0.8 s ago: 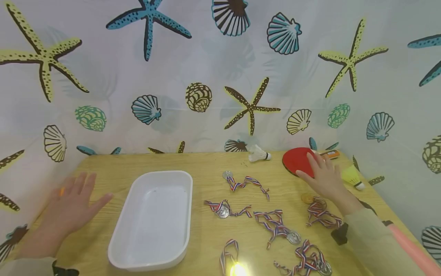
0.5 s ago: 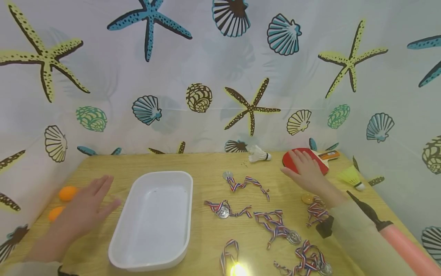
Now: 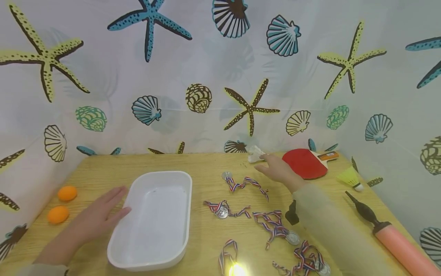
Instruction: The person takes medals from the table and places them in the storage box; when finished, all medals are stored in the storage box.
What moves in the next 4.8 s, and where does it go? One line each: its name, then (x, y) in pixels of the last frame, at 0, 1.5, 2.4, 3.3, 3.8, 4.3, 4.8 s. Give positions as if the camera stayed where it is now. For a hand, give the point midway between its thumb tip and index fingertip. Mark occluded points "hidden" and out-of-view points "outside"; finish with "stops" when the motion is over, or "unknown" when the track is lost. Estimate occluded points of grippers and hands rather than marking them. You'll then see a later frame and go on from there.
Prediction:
silver medal with striped ribbon: (227, 176) (228, 178) (239, 148) (206, 118) (154, 144) (139, 162) (156, 195)
right hand: (243, 159) (216, 175) (226, 147) (198, 121) (153, 141) (138, 159) (151, 186)

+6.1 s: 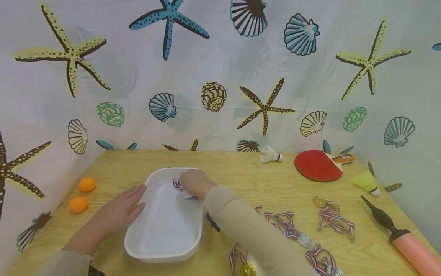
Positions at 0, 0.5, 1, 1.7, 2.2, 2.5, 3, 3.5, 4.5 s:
silver medal with striped ribbon: (235, 210) (235, 210) (235, 210) (235, 210) (235, 209) (241, 210) (250, 194) (257, 181) (267, 146)
right hand: (180, 183) (178, 175) (206, 170) (221, 202) (223, 201) (228, 200) (238, 187) (241, 175) (251, 146)

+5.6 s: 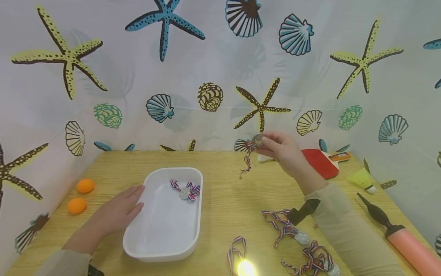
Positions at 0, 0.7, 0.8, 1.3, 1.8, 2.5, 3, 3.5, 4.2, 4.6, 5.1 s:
silver medal with striped ribbon: (258, 140) (252, 136) (251, 135) (237, 123) (202, 120) (155, 162) (158, 178) (168, 195) (164, 195) (165, 191) (166, 187)
right hand: (244, 139) (239, 136) (237, 134) (224, 124) (192, 122) (152, 158) (155, 174) (166, 186) (162, 184) (162, 184) (162, 179)

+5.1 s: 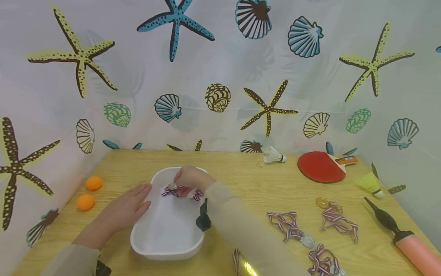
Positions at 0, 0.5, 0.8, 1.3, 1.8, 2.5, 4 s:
gold medal with striped ribbon: (250, 269) (250, 269) (250, 269) (250, 269) (252, 270) (255, 257) (275, 162)
right hand: (169, 178) (181, 169) (208, 192) (239, 248) (240, 253) (245, 240) (262, 166)

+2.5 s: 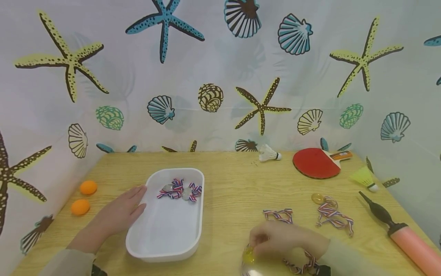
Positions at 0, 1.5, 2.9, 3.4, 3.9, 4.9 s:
gold medal with striped ribbon: (249, 256) (265, 161) (230, 143) (186, 141) (151, 158) (158, 212)
right hand: (240, 239) (255, 165) (224, 150) (184, 144) (152, 157) (156, 202)

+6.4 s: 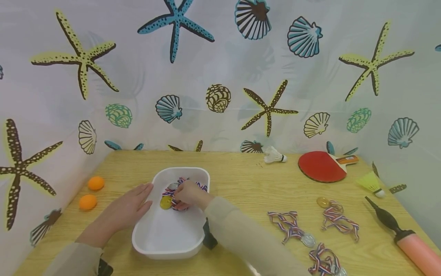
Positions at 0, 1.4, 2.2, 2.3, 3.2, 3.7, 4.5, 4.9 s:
silver medal with striped ribbon: hidden (309, 240) (311, 240) (311, 240) (316, 220) (317, 191) (311, 167) (302, 164)
right hand: (168, 192) (273, 199) (287, 228) (287, 228) (295, 207) (297, 183) (295, 164) (286, 160)

